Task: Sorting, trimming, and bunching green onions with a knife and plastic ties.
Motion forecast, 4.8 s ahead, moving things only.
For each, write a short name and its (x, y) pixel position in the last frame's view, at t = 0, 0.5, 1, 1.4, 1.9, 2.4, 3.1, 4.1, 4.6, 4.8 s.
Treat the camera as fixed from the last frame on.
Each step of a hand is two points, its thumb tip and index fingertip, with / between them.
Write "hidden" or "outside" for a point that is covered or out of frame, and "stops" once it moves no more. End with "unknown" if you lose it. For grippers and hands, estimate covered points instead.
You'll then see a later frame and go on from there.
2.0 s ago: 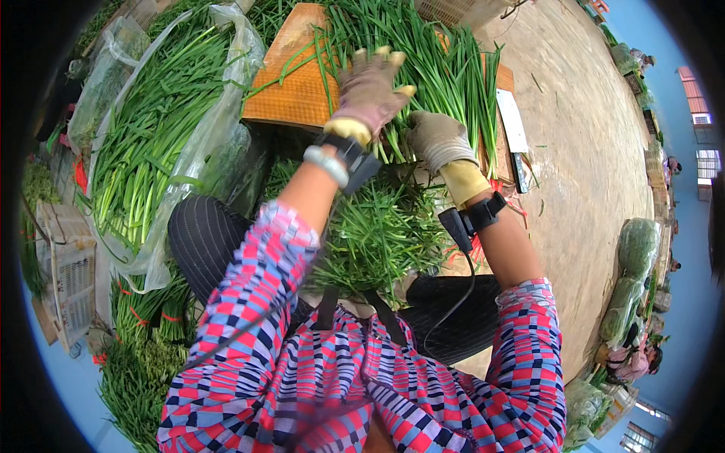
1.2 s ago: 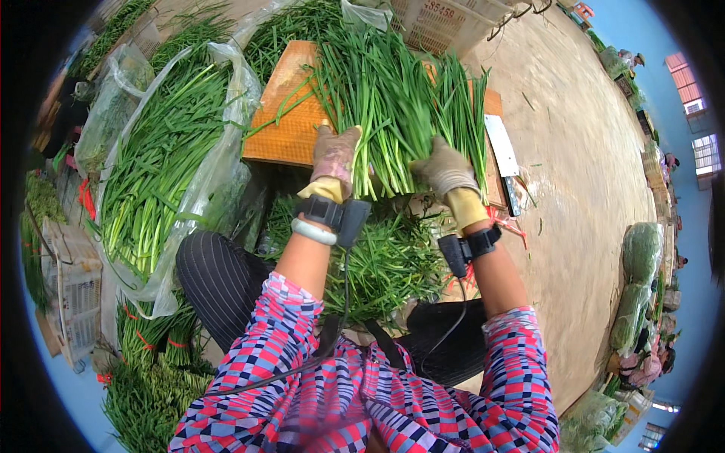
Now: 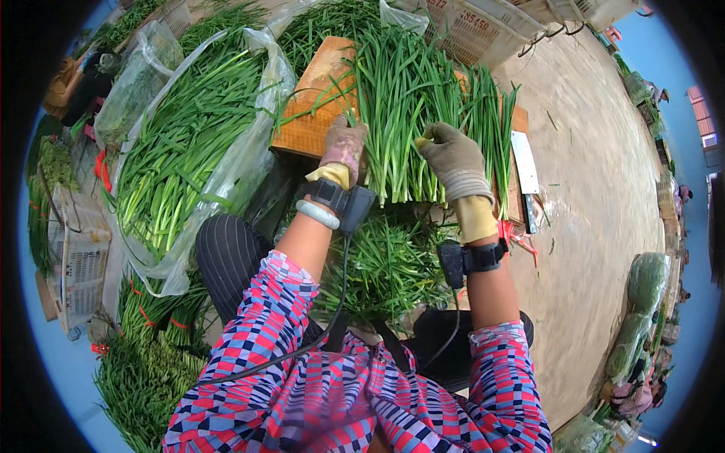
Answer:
large bunch of green onions: (402, 116) (406, 119) (406, 120) (419, 129) (419, 131) (409, 128) (426, 129) (378, 115) (378, 127) (371, 141)
left hand: (364, 119)/(356, 113) (389, 147)/(350, 110) (426, 121)/(438, 106) (420, 130)/(432, 115) (414, 143)/(438, 104) (393, 145)/(424, 108) (413, 127)/(412, 80) (368, 129)/(377, 117) (371, 150)/(384, 150) (362, 166)/(371, 164)
right hand: (421, 144)/(430, 132) (435, 161)/(451, 141) (421, 146)/(428, 137) (419, 233)/(419, 223) (414, 206)/(415, 215) (440, 180)/(455, 178) (426, 257)/(435, 244) (382, 112)/(398, 121) (384, 148)/(411, 139) (385, 157)/(384, 169)

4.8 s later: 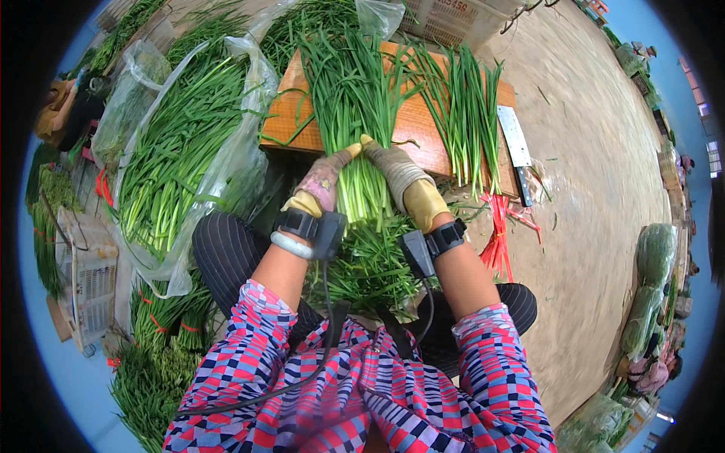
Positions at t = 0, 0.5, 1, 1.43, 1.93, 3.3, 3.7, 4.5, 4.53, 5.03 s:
large bunch of green onions: (355, 130) (377, 78) (370, 55) (351, 94) (311, 122) (417, 93) (479, 119) (476, 89) (479, 80) (456, 68)
small bunch of green onions: (467, 119) (467, 119) (467, 119) (467, 119) (477, 92) (476, 117) hidden hidden hidden hidden
left hand: (349, 155)/(358, 152) (384, 88)/(384, 72) (387, 101)/(379, 61) (346, 97)/(374, 88) (321, 143)/(341, 126) (382, 90)/(414, 89) (458, 120)/(447, 105) (460, 87)/(458, 81) (464, 82)/(464, 68) (419, 118)/(426, 93)
right hand: (369, 144)/(371, 156) (393, 62)/(392, 52) (382, 98)/(392, 68) (338, 122)/(371, 69) (425, 100)/(418, 80) (466, 137)/(459, 109) (470, 136)/(487, 122) (454, 84)/(449, 76) (458, 74)/(453, 63) (447, 126)/(445, 115)

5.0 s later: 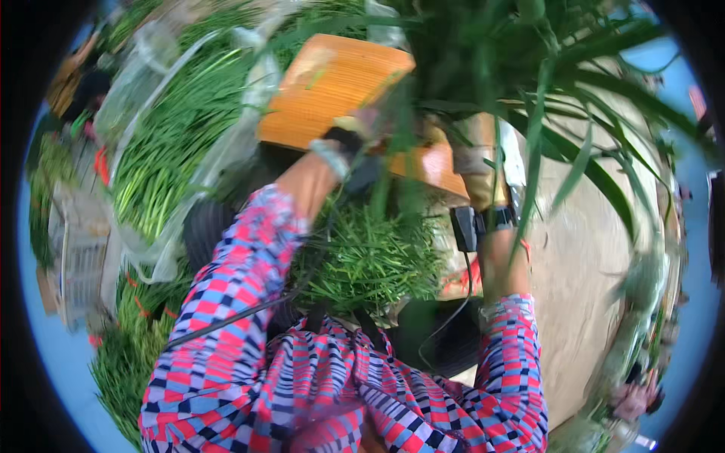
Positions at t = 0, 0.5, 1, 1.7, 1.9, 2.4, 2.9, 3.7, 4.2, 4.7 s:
large bunch of green onions: (464, 79) (478, 103) (393, 136) stops
thick bunch of untrimmed green onions: hidden hidden hidden hidden hidden hidden (178, 138) (140, 132) (159, 135) (165, 126)
handful of loose green leaves: hidden hidden hidden (217, 75) (201, 85) (268, 17) hidden hidden hidden hidden
left hand: (420, 126)/(431, 101) (503, 136)/(465, 119) (216, 56)/(217, 56) (181, 96)/(189, 82) (177, 100)/(189, 82) (123, 173)/(122, 170) (148, 209)/(135, 161) (118, 139)/(110, 136) (180, 169)/(166, 128) (164, 195)/(151, 149)
right hand: (448, 137)/(448, 124) (502, 137)/(501, 134) (516, 139)/(544, 134) (211, 90)/(216, 39) (217, 89)/(218, 71) (336, 11)/(337, 19) (198, 120)/(204, 133) (148, 173)/(148, 183) (203, 157)/(197, 170) (209, 179)/(211, 172)

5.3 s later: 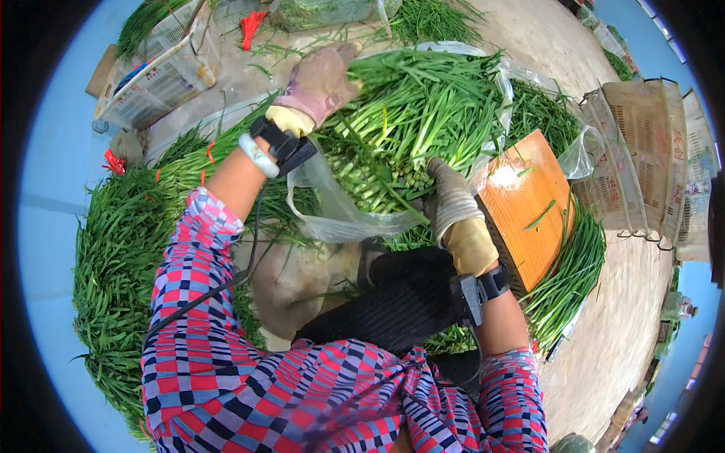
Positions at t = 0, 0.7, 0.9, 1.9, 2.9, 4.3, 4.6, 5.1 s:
thick bunch of untrimmed green onions: (413, 113) (455, 104) (483, 122) (457, 136) (508, 178) (501, 185) (518, 180) (520, 196)
left hand: (362, 90)/(352, 58) (428, 89)/(441, 87) (456, 116)/(454, 118) (454, 117)/(420, 129) (518, 235)/(491, 223) (494, 205)/(491, 196) (515, 191)/(503, 183) (522, 179)/(516, 148)
right hand: (431, 163)/(425, 163) (494, 117)/(476, 116) (515, 144)/(497, 138) (489, 154)/(459, 156) (525, 239)/(526, 226) (569, 221)/(569, 215) (603, 281)/(601, 274) (560, 310)/(560, 308)

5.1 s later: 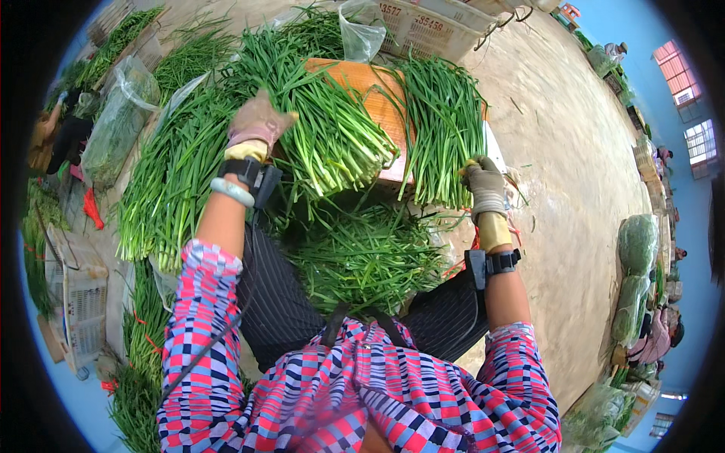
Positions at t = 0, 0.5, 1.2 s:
single green onion stalk: hidden (394, 172) (388, 144)
left hand: (289, 114)/(264, 100) (417, 140)/(413, 149) (400, 154)/(386, 132)
right hand: (465, 158)/(464, 156) (417, 230)/(416, 218) (433, 142)/(443, 121)

